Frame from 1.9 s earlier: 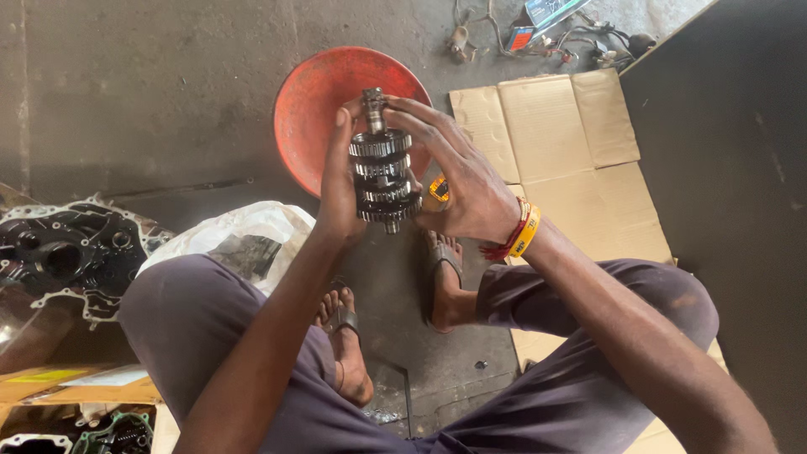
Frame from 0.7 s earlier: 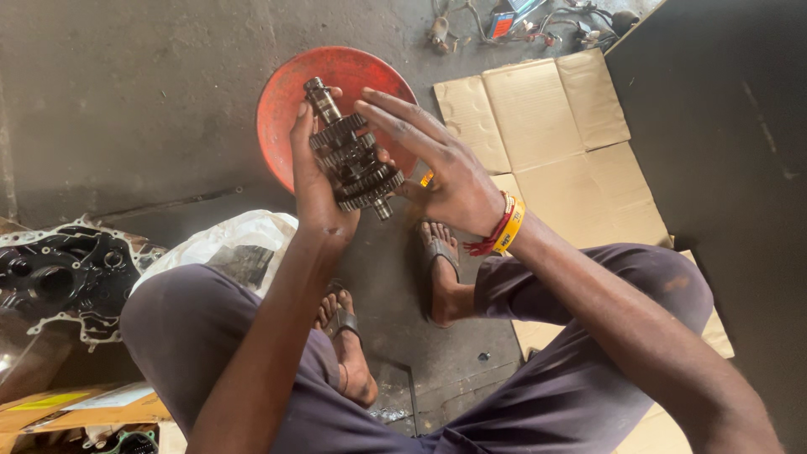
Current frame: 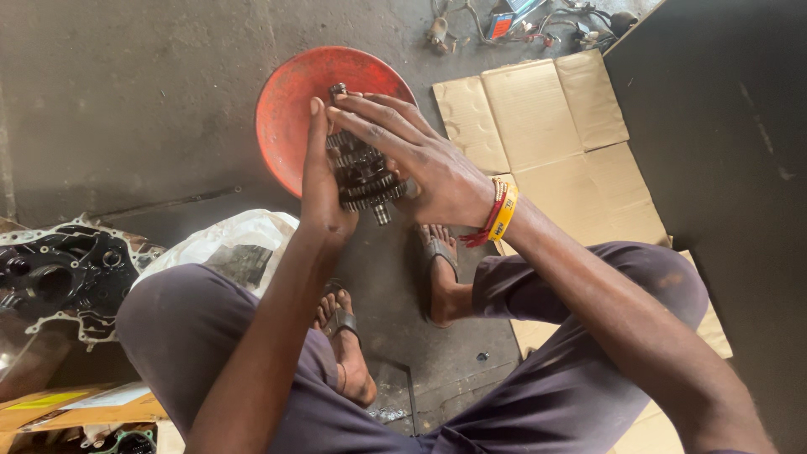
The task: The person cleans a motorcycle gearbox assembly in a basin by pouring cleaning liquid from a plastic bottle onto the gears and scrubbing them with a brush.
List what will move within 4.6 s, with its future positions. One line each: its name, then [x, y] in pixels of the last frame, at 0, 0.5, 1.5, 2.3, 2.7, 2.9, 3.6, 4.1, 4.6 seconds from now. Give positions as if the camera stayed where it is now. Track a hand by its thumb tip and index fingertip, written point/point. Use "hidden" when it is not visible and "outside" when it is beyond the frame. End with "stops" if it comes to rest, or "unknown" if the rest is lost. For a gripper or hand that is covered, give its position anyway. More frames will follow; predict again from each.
steel gearbox shaft with gears: [359, 160] [358, 163] [356, 170] [343, 157] [340, 159] [340, 163] [336, 162] [341, 160] [345, 161]
large dark gear with holes: [372, 195] [371, 196] [369, 199] [364, 178] [358, 178] [358, 179] [359, 176] [364, 175] [366, 178]
medium dark steel gear: [349, 141] hidden hidden [328, 136] [326, 138] [326, 143] [320, 143] [326, 141] [331, 140]
left hand: [310, 104]/[358, 107] [321, 115]/[354, 114] [321, 139]/[343, 137] [286, 136]/[343, 122] [284, 145]/[344, 128] [286, 148]/[344, 129] [285, 155]/[323, 131] [290, 157]/[330, 133] [295, 143]/[333, 129]
right hand: [404, 201]/[336, 106] [396, 201]/[339, 113] [390, 201]/[336, 125] [387, 188]/[363, 126] [386, 188]/[363, 131] [389, 188]/[363, 131] [371, 211]/[363, 133] [372, 212]/[372, 132] [375, 215]/[371, 133]

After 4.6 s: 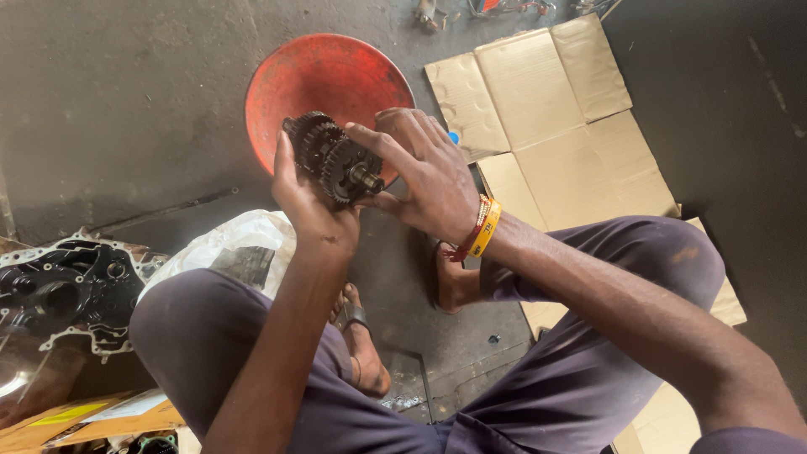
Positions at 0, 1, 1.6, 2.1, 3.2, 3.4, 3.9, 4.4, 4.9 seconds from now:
steel gearbox shaft with gears: [328, 154] [331, 145] [331, 146] [323, 154] [302, 165] [270, 163] [310, 193] [328, 201] [324, 189]
large dark gear with holes: [352, 170] [356, 162] [356, 160] [346, 171] [329, 181] [301, 176] [328, 213] [346, 228] [356, 237]
medium dark steel gear: [311, 134] [309, 127] [309, 131] [301, 139] [285, 145] [249, 146] [285, 166] [306, 178] [321, 186]
left hand: [275, 139]/[314, 121] [323, 145]/[339, 119] [324, 146]/[341, 125] [313, 155]/[326, 134] [247, 137]/[285, 128] [206, 139]/[251, 130] [272, 155]/[296, 169] [337, 177]/[320, 187] [339, 188]/[315, 179]
right hand: [363, 208]/[350, 123] [366, 194]/[363, 121] [368, 201]/[367, 117] [364, 199]/[353, 125] [426, 117]/[398, 123] [511, 40]/[478, 30] [435, 207]/[426, 221] [397, 264]/[392, 270] [443, 249]/[446, 245]

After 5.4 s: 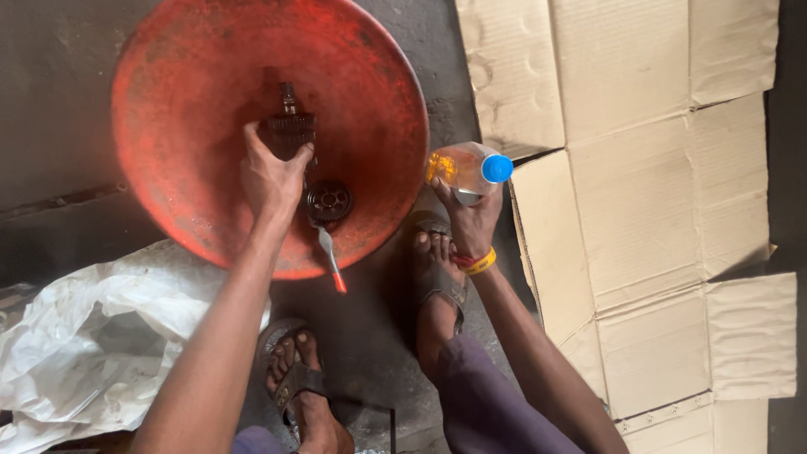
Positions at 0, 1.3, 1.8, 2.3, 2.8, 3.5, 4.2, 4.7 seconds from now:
steel gearbox shaft with gears: [291, 136] [289, 145] [286, 147] [274, 140] [282, 136] [286, 158] [285, 162] [253, 162]
blue-capped plastic bottle of orange liquid: [464, 170] [440, 140] [450, 139] [445, 138] [345, 240] [376, 193] [420, 199] [436, 197]
medium dark steel gear: [290, 127] [285, 137] [282, 145] [264, 138] [280, 126] [313, 137] stops
left hand: [310, 145]/[268, 126] [319, 161]/[291, 135] [320, 151]/[282, 130] [293, 140]/[272, 129] [304, 143]/[283, 120] [295, 148]/[289, 139] [302, 148]/[290, 143] [254, 174]/[238, 147]
right hand: [434, 180]/[466, 155] [432, 195]/[463, 162] [430, 197]/[460, 164] [434, 199]/[476, 168] [384, 230]/[409, 178] [396, 227]/[423, 184] [402, 231]/[429, 189] [402, 233]/[428, 191]

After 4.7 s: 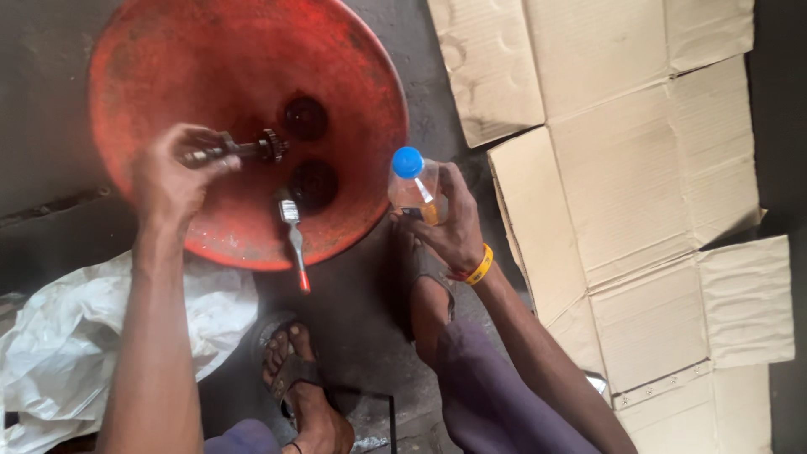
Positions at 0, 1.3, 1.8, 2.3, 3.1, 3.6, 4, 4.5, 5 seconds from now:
steel gearbox shaft with gears: [236, 150] [259, 175] [251, 153] [232, 135] [227, 133] [213, 190] [222, 188] [234, 204] [237, 185]
blue-capped plastic bottle of orange liquid: [415, 189] [419, 191] [423, 190] [427, 190] [367, 197] [234, 252] [231, 311] [260, 304] [251, 335]
left hand: [237, 163]/[219, 135] [284, 176]/[262, 168] [267, 131]/[265, 140] [228, 120]/[236, 124] [206, 96]/[231, 100] [171, 131]/[215, 145] [213, 147]/[230, 130] [253, 186]/[260, 130] [202, 98]/[253, 158]
right hand: [393, 219]/[418, 174] [398, 219]/[422, 176] [400, 218]/[424, 177] [401, 214]/[429, 172] [377, 247]/[376, 154] [268, 288]/[191, 158] [275, 348]/[221, 252] [304, 353]/[245, 241] [306, 390]/[262, 281]

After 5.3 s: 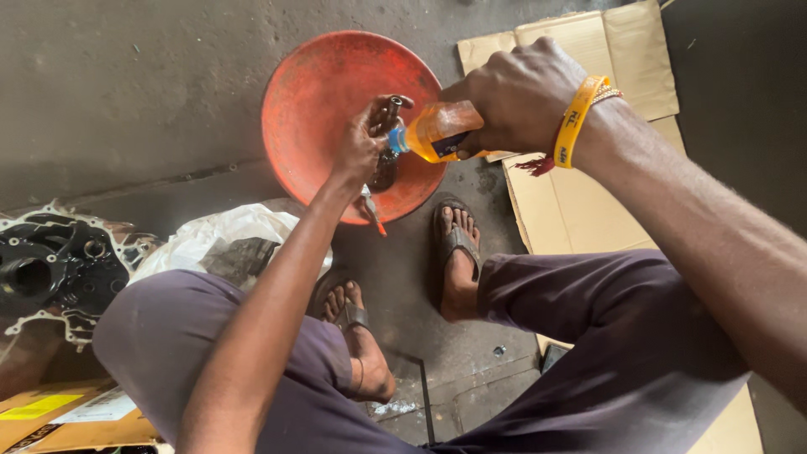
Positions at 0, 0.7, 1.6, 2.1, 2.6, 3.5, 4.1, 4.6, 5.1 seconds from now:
steel gearbox shaft with gears: [386, 136] [375, 136] [364, 121] [366, 124] [368, 120] [384, 116] [399, 129] [397, 112] [377, 109]
blue-capped plastic bottle of orange liquid: [444, 131] [429, 103] [423, 123] [418, 129] [428, 124] [442, 94] [455, 82] [464, 74] [465, 78]
left hand: [405, 125]/[407, 111] [364, 92]/[384, 114] [340, 86]/[364, 95] [369, 90]/[373, 96] [355, 85]/[367, 83] [371, 87]/[387, 84] [389, 108]/[404, 104] [385, 101]/[401, 102] [349, 95]/[396, 109]
right hand: [459, 158]/[438, 105] [457, 135]/[424, 59] [455, 147]/[419, 80] [447, 156]/[417, 84] [455, 161]/[425, 88] [460, 134]/[436, 67] [472, 121]/[453, 48] [478, 114]/[471, 36] [484, 118]/[473, 37]

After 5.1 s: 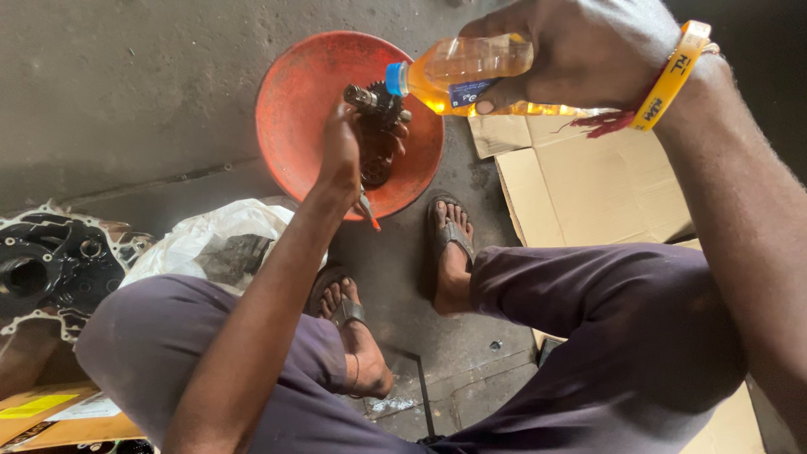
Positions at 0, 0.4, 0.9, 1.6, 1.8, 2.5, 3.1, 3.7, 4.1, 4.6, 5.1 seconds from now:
steel gearbox shaft with gears: [376, 107] [377, 100] [368, 108] [380, 110] [382, 112] [379, 137] [382, 149] [383, 151] [379, 144] [371, 137] [356, 128]
blue-capped plastic bottle of orange liquid: [465, 76] [464, 63] [454, 59] [451, 58] [449, 61] [438, 85] [438, 86] [429, 80] [432, 95] [439, 95] [447, 106]
left hand: [348, 93]/[395, 108] [395, 101]/[388, 91] [377, 100]/[373, 87] [394, 106]/[393, 105] [405, 106]/[394, 110] [372, 95]/[376, 141] [358, 87]/[383, 118] [339, 88]/[378, 122] [352, 104]/[389, 114] [344, 100]/[349, 90] [317, 95]/[325, 85]
right hand: [485, 117]/[474, 34] [476, 106]/[469, 27] [472, 104]/[455, 10] [462, 104]/[453, 12] [462, 107]/[453, 19] [465, 118]/[436, 46] [468, 120]/[436, 51] [451, 117]/[428, 51] [458, 126]/[430, 64] [461, 134]/[431, 65] [470, 143]/[433, 77]

